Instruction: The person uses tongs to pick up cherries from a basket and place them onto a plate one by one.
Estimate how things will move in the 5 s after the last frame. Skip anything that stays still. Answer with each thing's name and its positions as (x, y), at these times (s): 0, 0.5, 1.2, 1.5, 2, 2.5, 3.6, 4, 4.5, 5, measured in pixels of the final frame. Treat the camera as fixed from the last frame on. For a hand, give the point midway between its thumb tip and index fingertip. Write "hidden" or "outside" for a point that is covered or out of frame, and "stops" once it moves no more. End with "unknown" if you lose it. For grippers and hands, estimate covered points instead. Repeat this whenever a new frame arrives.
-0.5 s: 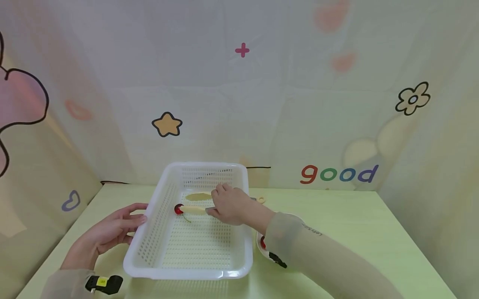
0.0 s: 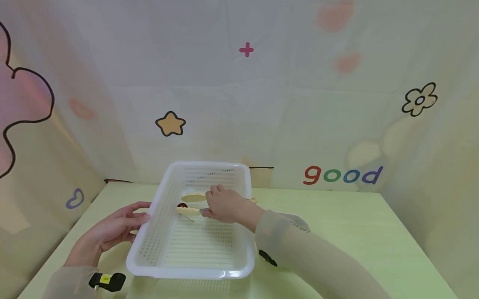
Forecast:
cream-tipped metal tongs: (211, 204) (209, 207) (209, 205) (210, 203) (216, 200) (233, 199) (299, 208) (314, 228) (312, 240) (311, 236)
red cherry with dark top: (183, 208) (183, 208) (181, 205) (180, 202) (183, 198) (196, 194) (261, 193) (273, 213) (270, 228) (269, 237)
right hand: (212, 202) (211, 206) (211, 203) (211, 200) (217, 198) (232, 197) (292, 204) (303, 220) (300, 232) (303, 226)

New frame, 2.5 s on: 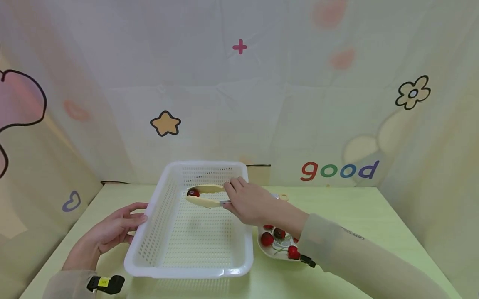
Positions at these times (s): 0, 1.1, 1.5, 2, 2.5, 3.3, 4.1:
cream-tipped metal tongs: (230, 197) (296, 204) (311, 223) (309, 235) (309, 231) (334, 231) (334, 236)
red cherry with dark top: (193, 194) (258, 191) (270, 210) (268, 225) (267, 234) stops
right hand: (229, 195) (289, 201) (300, 217) (297, 228) (301, 222) (323, 220) (324, 225)

